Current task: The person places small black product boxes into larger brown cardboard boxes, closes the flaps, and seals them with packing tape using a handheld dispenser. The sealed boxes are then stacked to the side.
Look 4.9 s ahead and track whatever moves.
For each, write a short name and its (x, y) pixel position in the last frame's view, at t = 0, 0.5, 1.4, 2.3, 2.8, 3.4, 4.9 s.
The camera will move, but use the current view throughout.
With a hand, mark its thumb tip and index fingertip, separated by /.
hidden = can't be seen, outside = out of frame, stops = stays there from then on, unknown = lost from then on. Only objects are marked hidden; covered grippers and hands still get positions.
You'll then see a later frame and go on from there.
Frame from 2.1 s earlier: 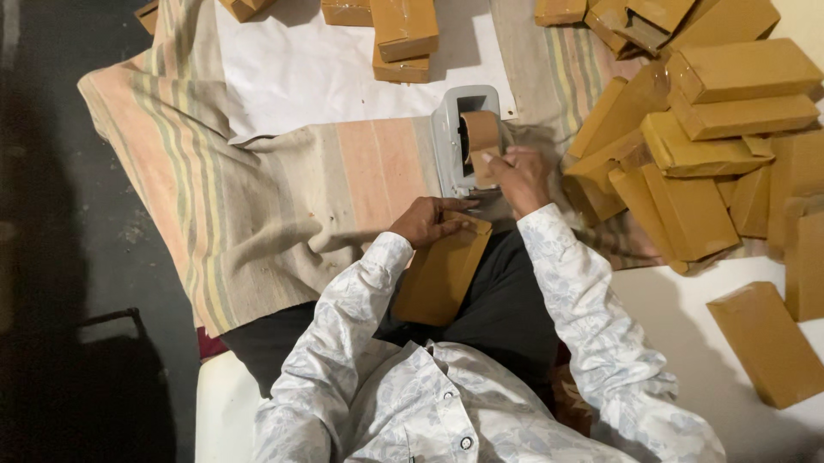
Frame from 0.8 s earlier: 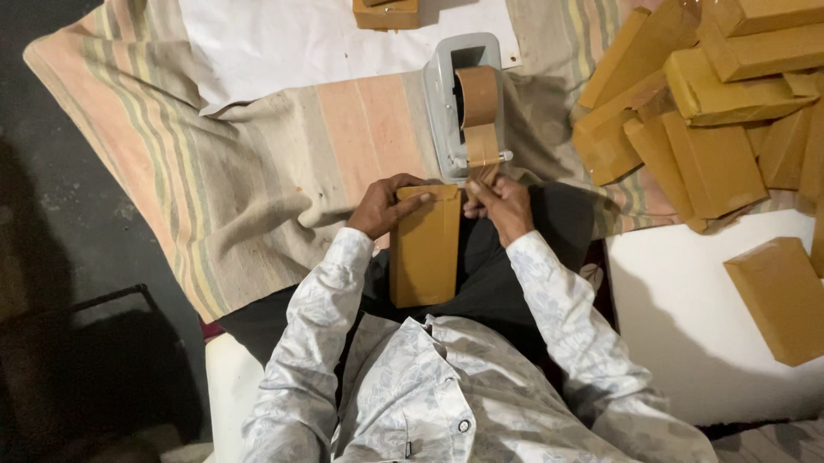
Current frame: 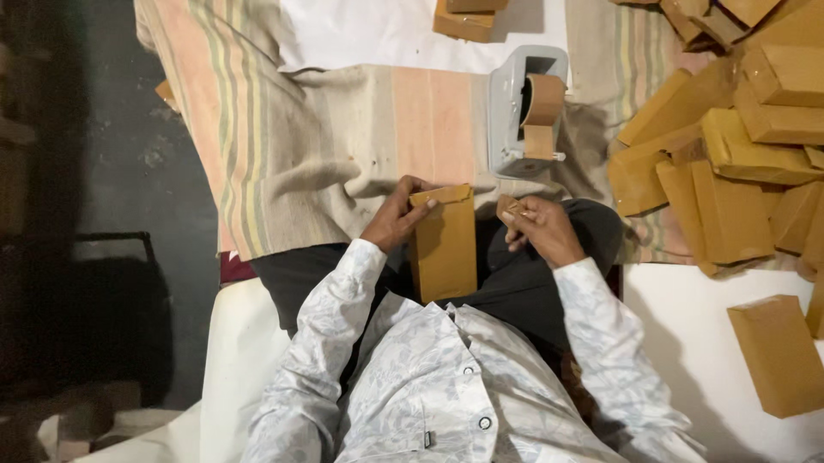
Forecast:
brown cardboard box: (444, 244) (439, 249) (438, 249) (440, 249) (439, 250) (438, 249) (427, 247)
strip of brown packing tape: (510, 207) (450, 214) (435, 208) (429, 207) (427, 208) (434, 208) (446, 202)
left hand: (432, 201)/(426, 191) (435, 210)/(430, 199) (414, 209)/(426, 200) (411, 209)/(422, 201) (430, 217)/(423, 202) (411, 201)/(407, 208) (378, 201)/(391, 201)
right hand: (506, 215)/(503, 214) (454, 227)/(436, 162) (446, 216)/(417, 158) (439, 210)/(418, 154) (439, 208)/(420, 152) (437, 219)/(427, 150) (472, 209)/(468, 136)

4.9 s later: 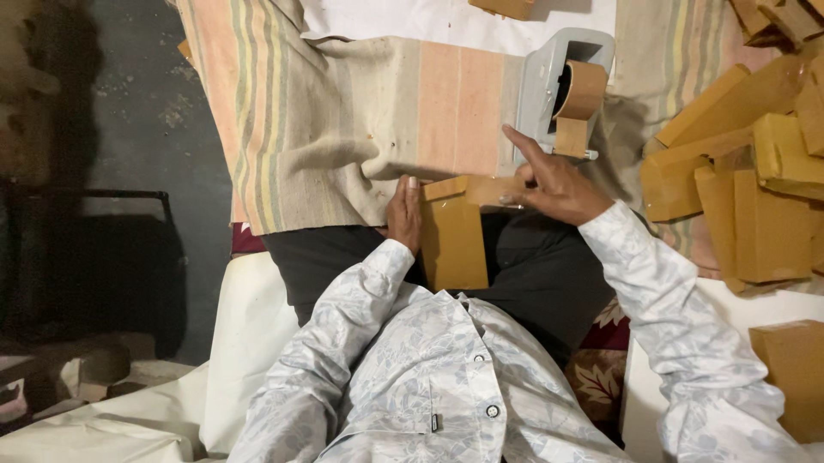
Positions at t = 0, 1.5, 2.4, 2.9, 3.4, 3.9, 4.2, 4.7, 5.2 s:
brown cardboard box: (452, 235) (453, 236) (460, 239) (458, 237) (460, 235) (459, 239) (460, 236) (460, 240) (439, 183)
strip of brown packing tape: (479, 192) (449, 194) hidden hidden hidden hidden hidden hidden hidden
left hand: (409, 182)/(420, 184) (427, 183)/(424, 193) (441, 200)/(458, 180) (448, 212)/(453, 183) (444, 208)/(452, 185) (449, 216)/(457, 184) (448, 217)/(456, 184) (447, 208)/(447, 185) (386, 140)/(378, 131)
right hand: (507, 201)/(512, 125) (501, 196)/(523, 151) (478, 184)/(472, 184) (463, 195)/(463, 185) (454, 203)/(459, 185) (476, 171)/(467, 174) (476, 177)/(457, 176) (484, 181)/(455, 185) (501, 189)/(506, 171)

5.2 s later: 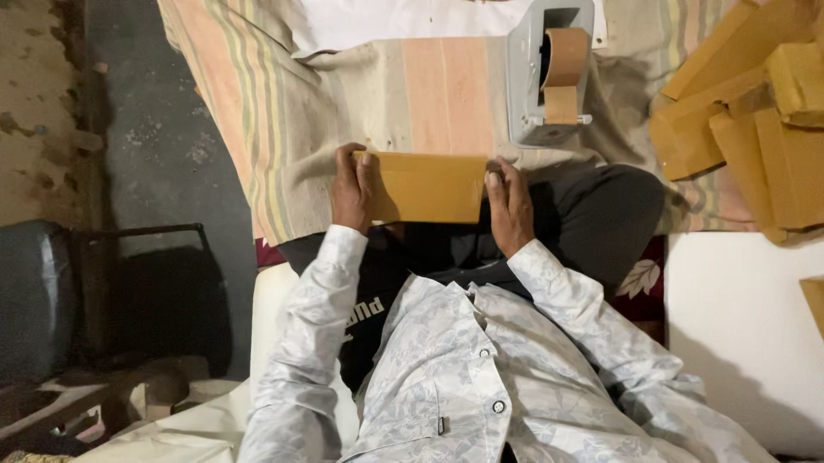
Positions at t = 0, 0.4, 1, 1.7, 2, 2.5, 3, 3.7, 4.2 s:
brown cardboard box: (427, 188) (419, 152) (418, 144) (433, 136) (440, 136) (438, 135) (440, 136) (429, 123) (418, 160)
left hand: (367, 157)/(360, 149) (354, 141)/(349, 131) (357, 153)/(362, 137) (387, 149)/(365, 125) (394, 150)/(373, 127) (407, 138)/(385, 109) (449, 111)/(431, 88) (345, 120)/(355, 84) (360, 145)/(343, 119)
right hand: (490, 183)/(495, 164) (466, 125)/(472, 108) (485, 109)/(470, 116) (467, 136)/(480, 101) (426, 143)/(444, 97) (460, 119)/(473, 83) (472, 111)/(470, 94) (519, 61)/(478, 86) (448, 136)/(456, 101)

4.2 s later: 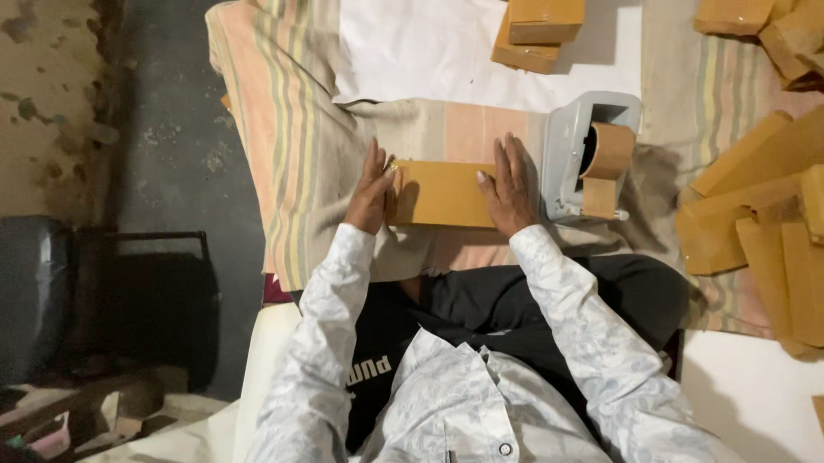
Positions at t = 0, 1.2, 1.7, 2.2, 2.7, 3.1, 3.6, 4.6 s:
brown cardboard box: (445, 194) (446, 195) (448, 194) (444, 200) (449, 192) (444, 195) (444, 202) (715, 5)
left hand: (389, 170)/(375, 140) (413, 155)/(398, 163) (414, 151)/(397, 159) (443, 183)/(408, 133) (464, 179)/(440, 131) (441, 241)/(427, 168) (411, 227)/(426, 177) (345, 254)/(320, 227)
right hand: (480, 175)/(495, 142) (453, 188)/(478, 146) (427, 223)/(452, 166) (443, 243)/(477, 167) (452, 233)/(481, 159) (455, 238)/(478, 165) (478, 251)/(507, 203) (757, 56)/(771, 49)

